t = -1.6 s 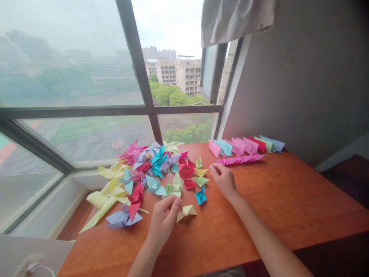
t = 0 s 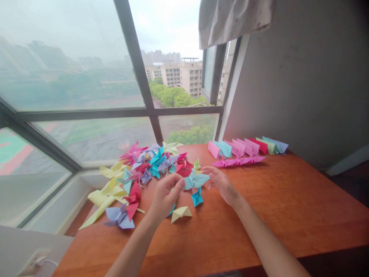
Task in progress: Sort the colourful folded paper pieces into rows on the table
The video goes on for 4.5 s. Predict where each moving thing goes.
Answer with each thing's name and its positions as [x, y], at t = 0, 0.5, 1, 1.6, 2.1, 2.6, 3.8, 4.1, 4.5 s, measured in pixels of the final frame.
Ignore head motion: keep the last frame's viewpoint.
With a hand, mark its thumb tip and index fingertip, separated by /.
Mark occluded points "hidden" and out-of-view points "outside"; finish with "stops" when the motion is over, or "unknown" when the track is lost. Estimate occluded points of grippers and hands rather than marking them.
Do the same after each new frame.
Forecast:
light blue paper crane: [195, 181] [196, 181] [196, 186] [197, 187] [197, 183] [192, 180] [194, 181] [214, 162] [272, 158]
left hand: [185, 181]/[184, 190] [191, 185]/[193, 176] [193, 189]/[195, 186] [197, 192]/[195, 200] [194, 187]/[192, 198] [189, 183]/[189, 194] [198, 192]/[196, 202] [198, 193]/[197, 201] [200, 195]/[200, 205]
right hand: [209, 175]/[203, 171] [204, 180]/[204, 178] [202, 187]/[202, 184] [206, 184]/[205, 183] [213, 178]/[212, 177] [216, 170]/[215, 172] [201, 184]/[201, 187] [220, 168]/[221, 171] [280, 164]/[281, 166]

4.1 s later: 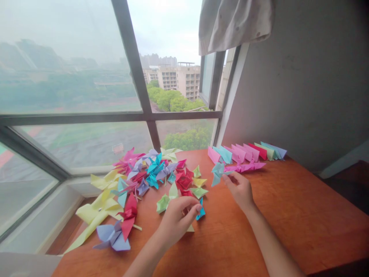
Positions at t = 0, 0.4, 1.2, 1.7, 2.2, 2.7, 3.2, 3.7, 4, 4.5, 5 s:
light blue paper crane: [219, 172] [276, 166] [269, 166] [268, 164] [271, 164] stops
red paper crane: [129, 215] [129, 215] [129, 215] [129, 215] [129, 215] [129, 215] [132, 201] [137, 200] [183, 184] [200, 185] [194, 188]
left hand: [202, 206]/[200, 215] [204, 209]/[204, 220] [203, 209]/[204, 219] [203, 209]/[203, 219] [192, 200]/[194, 207] [169, 184]/[171, 184] [139, 197]/[138, 197] [137, 207]/[138, 210] [176, 198]/[179, 198] [196, 198]/[198, 189] [191, 193]/[192, 196]
right hand: [223, 177]/[223, 180] [281, 171]/[282, 173] [272, 168]/[272, 169] [269, 168]/[269, 167] [278, 164]/[278, 161] [217, 165]/[215, 164] [215, 171]/[213, 171] [212, 174]/[208, 175] [202, 184]/[198, 184] [203, 179]/[201, 183] [202, 183]/[200, 183]

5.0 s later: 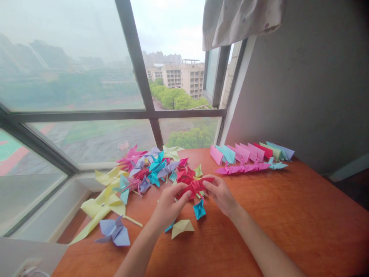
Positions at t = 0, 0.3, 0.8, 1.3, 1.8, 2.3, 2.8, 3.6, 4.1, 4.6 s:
red paper crane: [195, 188] [196, 188] [197, 186] [190, 178] [190, 181] [207, 170] [292, 157] [291, 164] stops
left hand: [191, 192]/[192, 195] [195, 194]/[196, 197] [192, 190]/[192, 199] [186, 185]/[186, 193] [193, 191]/[192, 201] [192, 192]/[190, 203] [196, 196]/[194, 206] stops
right hand: [203, 182]/[201, 183] [204, 183]/[202, 177] [212, 176]/[211, 171] [212, 175]/[211, 171] [200, 185]/[198, 187] [214, 174]/[213, 176] [298, 162]/[296, 164] [294, 169]/[294, 170] [294, 169]/[294, 169] [290, 164]/[293, 156]

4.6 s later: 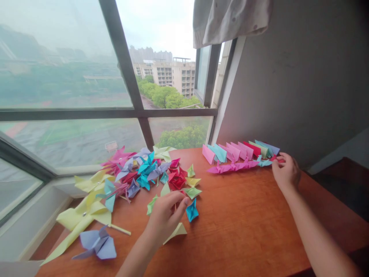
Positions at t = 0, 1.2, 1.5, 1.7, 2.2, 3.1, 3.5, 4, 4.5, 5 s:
lavender paper crane: [97, 244] [103, 241] [128, 233] [153, 212] [190, 181] [192, 190] [196, 196] [197, 193] [195, 189] [190, 183]
left hand: [188, 199]/[186, 210] [92, 256]/[90, 251] [118, 248]/[119, 242] [144, 223]/[146, 219] [188, 188]/[187, 189] [188, 195]/[189, 201] [192, 200]/[191, 207] [192, 199]/[189, 207] [189, 196]/[188, 204] [187, 190]/[185, 197]
right hand: [275, 161]/[279, 153] [209, 179]/[205, 175] [207, 180]/[203, 177] [203, 181]/[200, 180] [196, 188]/[193, 188] [198, 189]/[195, 191] [202, 191]/[205, 196] [210, 180]/[214, 190] [210, 178]/[213, 186] [199, 191]/[199, 187]

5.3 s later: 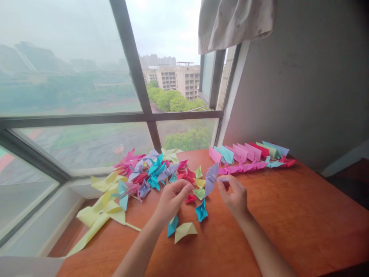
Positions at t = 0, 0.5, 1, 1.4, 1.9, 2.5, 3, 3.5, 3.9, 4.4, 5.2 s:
lavender paper crane: [212, 178] [238, 176] [236, 179] stops
pale green paper crane: [173, 199] [173, 199] [173, 199] [173, 199] [173, 199] [173, 199] [173, 199] [173, 199] [161, 207] [174, 181] [177, 182]
left hand: [193, 186]/[194, 194] [161, 177]/[162, 182] [162, 178]/[164, 183] [163, 178]/[165, 183] [163, 179]/[164, 184] [147, 175]/[149, 177] [161, 182]/[162, 178] [160, 183]/[161, 181] [162, 183]/[164, 183] [173, 183]/[174, 196] [180, 189]/[176, 200]
right hand: [218, 182]/[218, 183] [245, 180]/[247, 179] [244, 181]/[244, 181] [244, 180]/[244, 179] [243, 180]/[244, 178] [245, 177]/[248, 178] [246, 178]/[248, 177] [216, 181]/[214, 178] [176, 205]/[177, 203] [191, 184]/[189, 184] [190, 181]/[190, 177]

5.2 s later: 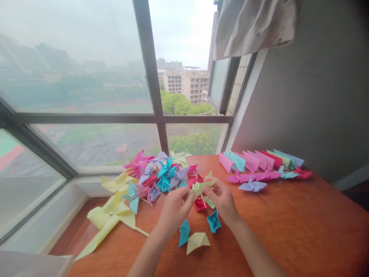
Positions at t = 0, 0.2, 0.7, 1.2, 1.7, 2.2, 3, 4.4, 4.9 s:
pale green paper crane: [200, 188] [202, 190] [204, 191] [203, 189] [202, 187] [201, 183] [280, 178] [272, 185] [271, 183]
left hand: [194, 194]/[189, 206] [195, 196]/[191, 206] [198, 194]/[196, 203] [198, 193]/[196, 202] [194, 190]/[192, 201] [195, 189]/[194, 199] [198, 191]/[199, 199] stops
right hand: [205, 187]/[204, 183] [206, 186]/[206, 182] [212, 183]/[210, 177] [213, 182]/[212, 179] [215, 179]/[214, 177] [204, 190]/[203, 190] [287, 185]/[288, 186] [276, 190]/[277, 191] [275, 189]/[275, 190]

